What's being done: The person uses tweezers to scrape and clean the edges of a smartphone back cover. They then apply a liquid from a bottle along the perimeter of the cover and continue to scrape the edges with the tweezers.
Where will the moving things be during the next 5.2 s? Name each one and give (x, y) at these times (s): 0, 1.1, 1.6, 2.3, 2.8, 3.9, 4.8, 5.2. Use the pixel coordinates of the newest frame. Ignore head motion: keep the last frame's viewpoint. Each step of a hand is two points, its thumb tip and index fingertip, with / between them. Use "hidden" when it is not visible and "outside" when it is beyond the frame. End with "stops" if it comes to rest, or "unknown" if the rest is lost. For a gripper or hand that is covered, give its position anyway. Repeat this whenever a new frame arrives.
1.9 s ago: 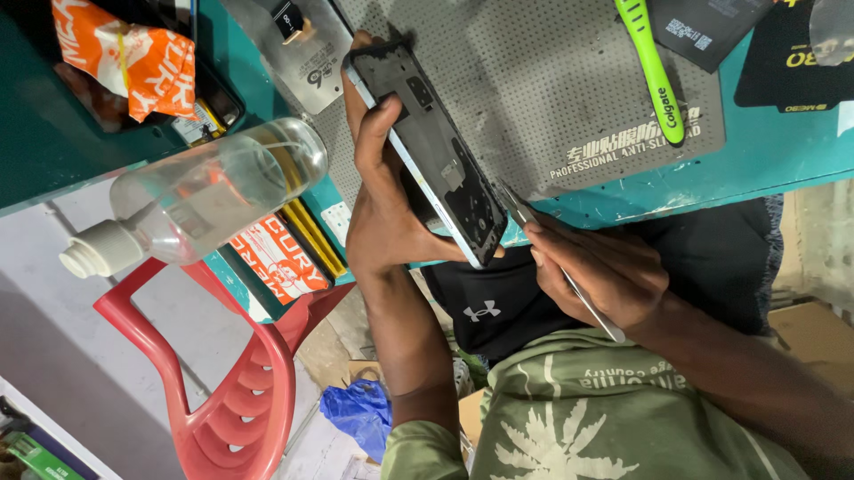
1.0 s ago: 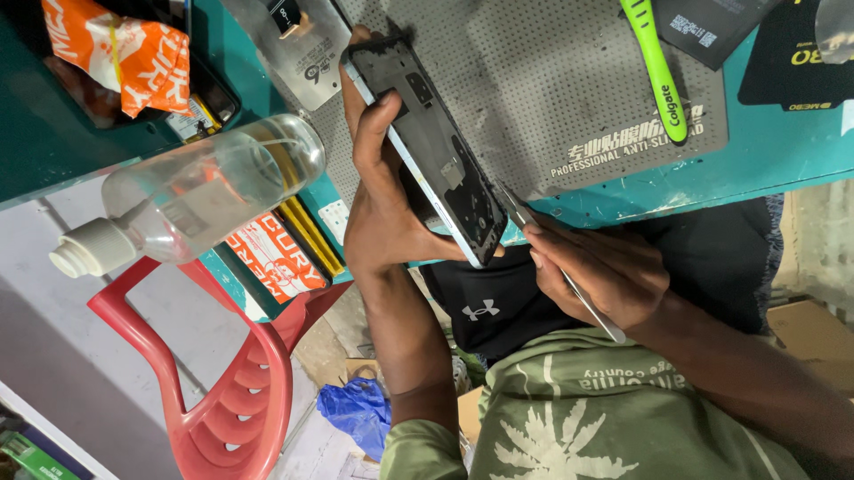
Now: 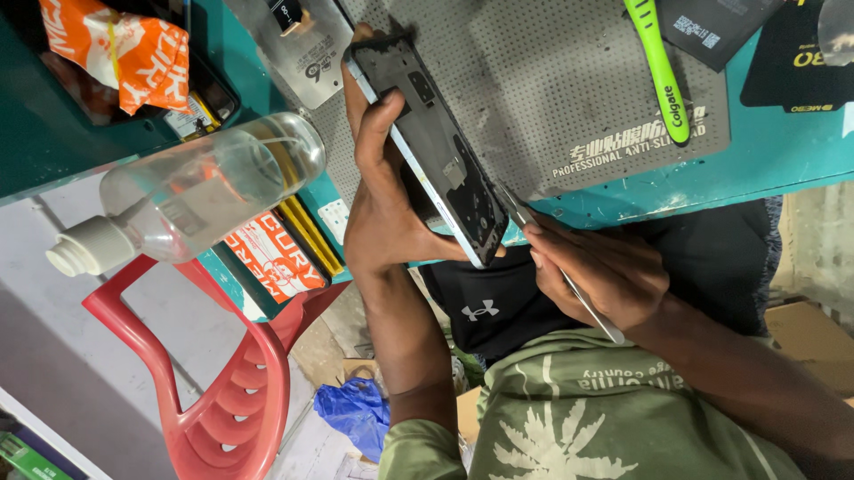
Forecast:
metal tweezers: (560, 264) (557, 270) (565, 260) (569, 257) (565, 254) (566, 236) (558, 231) (554, 224)
left hand: (509, 249)/(386, 94) (508, 249)/(385, 91) (506, 249)/(382, 93) (506, 248)/(381, 91) (509, 247)/(385, 93) (501, 251)/(377, 101) (505, 243)/(379, 93) (498, 226)/(380, 94)
right hand: (542, 243)/(538, 227) (533, 252)/(535, 231) (541, 248)/(540, 220) (542, 246)/(541, 217) (540, 244)/(539, 214) (530, 218)/(523, 187) (521, 213)/(522, 182) (514, 206)/(515, 173)

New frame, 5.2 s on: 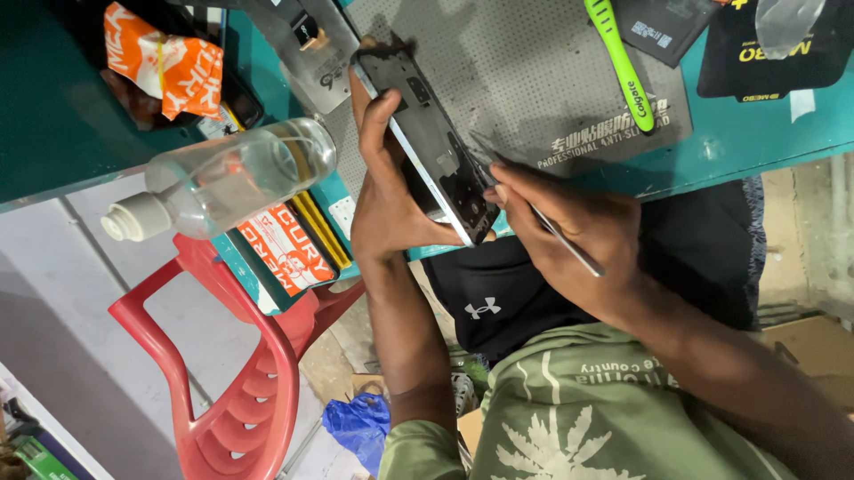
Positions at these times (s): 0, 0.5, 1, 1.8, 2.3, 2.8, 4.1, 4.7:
metal tweezers: (536, 209) (547, 217) (542, 221) (538, 222) (539, 223) (532, 221) (525, 229) (524, 234)
left hand: (493, 224)/(388, 104) (494, 244)/(382, 106) (495, 244)/(392, 99) (495, 244)/(385, 105) (495, 245)/(383, 102) (500, 232)/(387, 96) (500, 235)/(393, 86) (497, 236)/(394, 96)
right hand: (502, 196)/(501, 164) (514, 202)/(514, 173) (511, 204)/(509, 175) (512, 206)/(508, 176) (509, 206)/(505, 175) (504, 206)/(504, 175) (509, 212)/(498, 184) (497, 222)/(484, 184)

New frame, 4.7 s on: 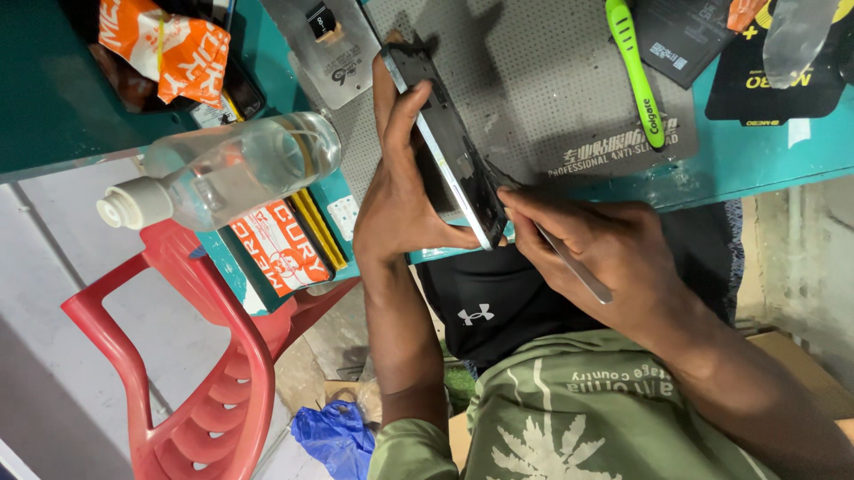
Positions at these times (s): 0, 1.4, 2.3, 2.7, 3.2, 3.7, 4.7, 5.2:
smartphone back cover frame: (444, 144) (406, 196) (400, 322) (374, 317) (379, 309) (385, 292) (406, 230) (471, 158)
metal tweezers: (547, 236) (497, 154) (497, 154) (497, 154) (497, 154) (497, 154) (543, 147) (735, 149)
green and black Colgate toothbrush: (626, 44) (626, 44) (613, 258) (615, 315) (624, 318) (626, 258) outside outside
left hand: (502, 240)/(417, 91) (470, 293)/(342, 138) (483, 410)/(304, 310) (459, 397)/(284, 299) (469, 386)/(281, 302) (477, 380)/(298, 291) (480, 322)/(344, 195) (530, 252)/(441, 109)
right hand: (511, 224)/(507, 185) (552, 180)/(512, 136) (596, 250)/(567, 245) (653, 323)/(584, 331) (652, 324)/(580, 332) (664, 265)/(601, 276) (587, 126)/(580, 115) (653, 165)/(689, 145)

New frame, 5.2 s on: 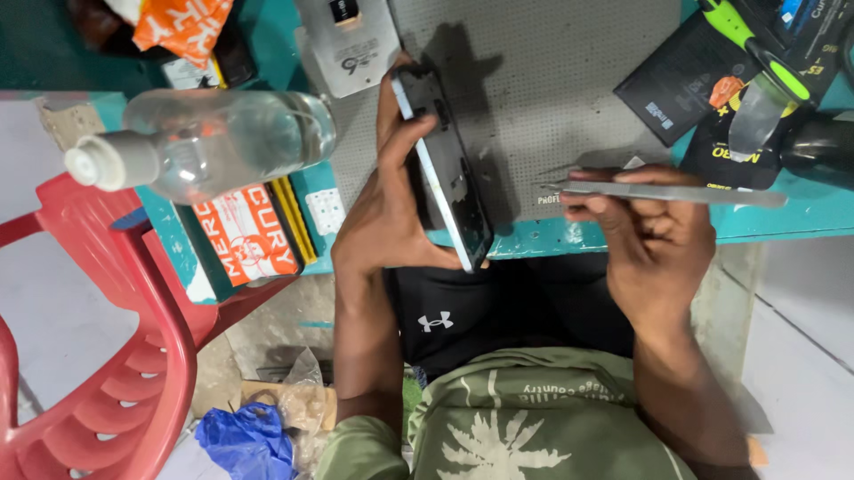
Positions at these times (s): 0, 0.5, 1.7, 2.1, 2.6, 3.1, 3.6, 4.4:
smartphone back cover frame: (443, 168) (450, 158) (448, 154) (445, 154) (450, 152) (448, 151) (447, 153) (449, 160)
metal tweezers: (663, 192) (642, 229) (556, 257) (550, 258) (541, 261) (540, 265) (570, 269) (600, 182)
left hand: (485, 262)/(423, 118) (492, 263)/(431, 112) (492, 258)/(431, 115) (490, 256)/(428, 118) (499, 251)/(443, 110) (501, 249)/(441, 107) (498, 252)/(440, 111) (497, 258)/(435, 124)
right hand: (599, 196)/(628, 183) (587, 222)/(592, 193) (529, 250)/(527, 222) (525, 251)/(523, 224) (522, 250)/(525, 228) (524, 258)/(523, 232) (542, 275)/(538, 238) (534, 210)/(574, 167)

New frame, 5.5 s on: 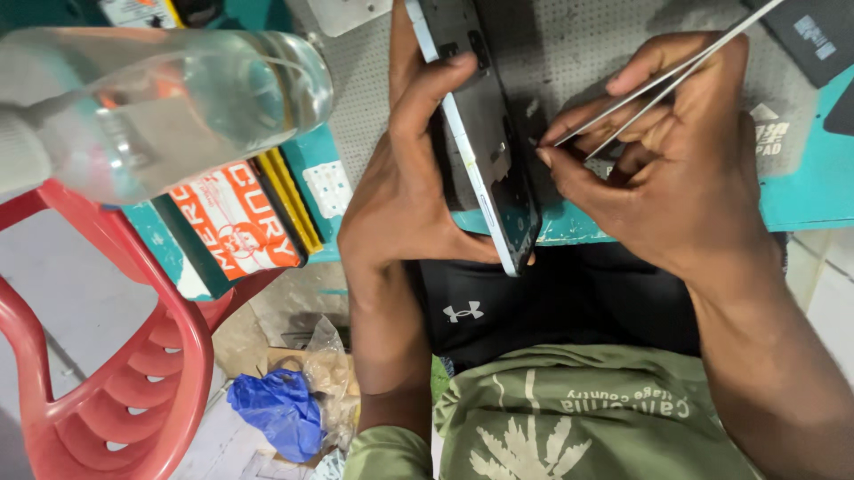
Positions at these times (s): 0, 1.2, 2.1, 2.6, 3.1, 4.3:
metal tweezers: (667, 77) (601, 58) (600, 57) (595, 59) (592, 61) (593, 71)
left hand: (530, 246)/(445, 67) (512, 254)/(455, 68) (507, 247)/(446, 59) stops
right hand: (553, 152)/(640, 80) (537, 149)/(589, 73) (542, 139)/(596, 61) (547, 137)/(599, 62) (546, 150)/(589, 82) (538, 135)/(596, 34)

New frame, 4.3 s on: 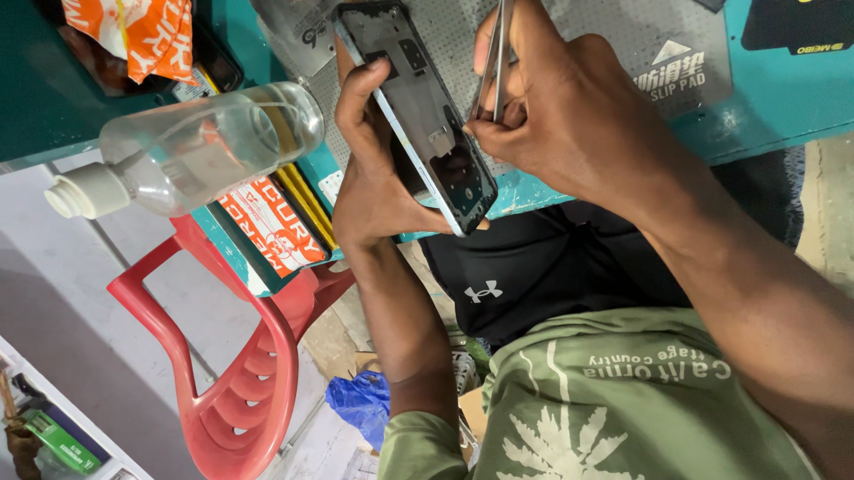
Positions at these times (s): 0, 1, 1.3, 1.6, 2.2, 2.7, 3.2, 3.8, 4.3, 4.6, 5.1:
smartphone back cover frame: (415, 116) (418, 108) (418, 112) (421, 110) (417, 110) (415, 107) (412, 104) stops
metal tweezers: (498, 56) (456, 55) (453, 60) (551, 88) (616, 228) (559, 237) (555, 233) (551, 234) (551, 231) (560, 235) (559, 234)
left hand: (485, 227)/(373, 76) (488, 226)/(371, 72) (484, 229)/(371, 76) (489, 226)/(374, 73) (488, 223)/(377, 65) (496, 215)/(381, 68) (496, 195)/(377, 79) (496, 208)/(378, 73) (495, 197)/(376, 68) (491, 207)/(373, 60) (496, 198)/(374, 57)
right hand: (473, 119)/(482, 27) (476, 121)/(467, 56) (470, 121)/(457, 59) (484, 144)/(500, 113) (545, 212)/(542, 168) (528, 211)/(525, 198) (531, 212)/(525, 201) (526, 206)/(520, 191) (528, 199)/(517, 184) (532, 212)/(521, 193) (531, 207)/(521, 189)

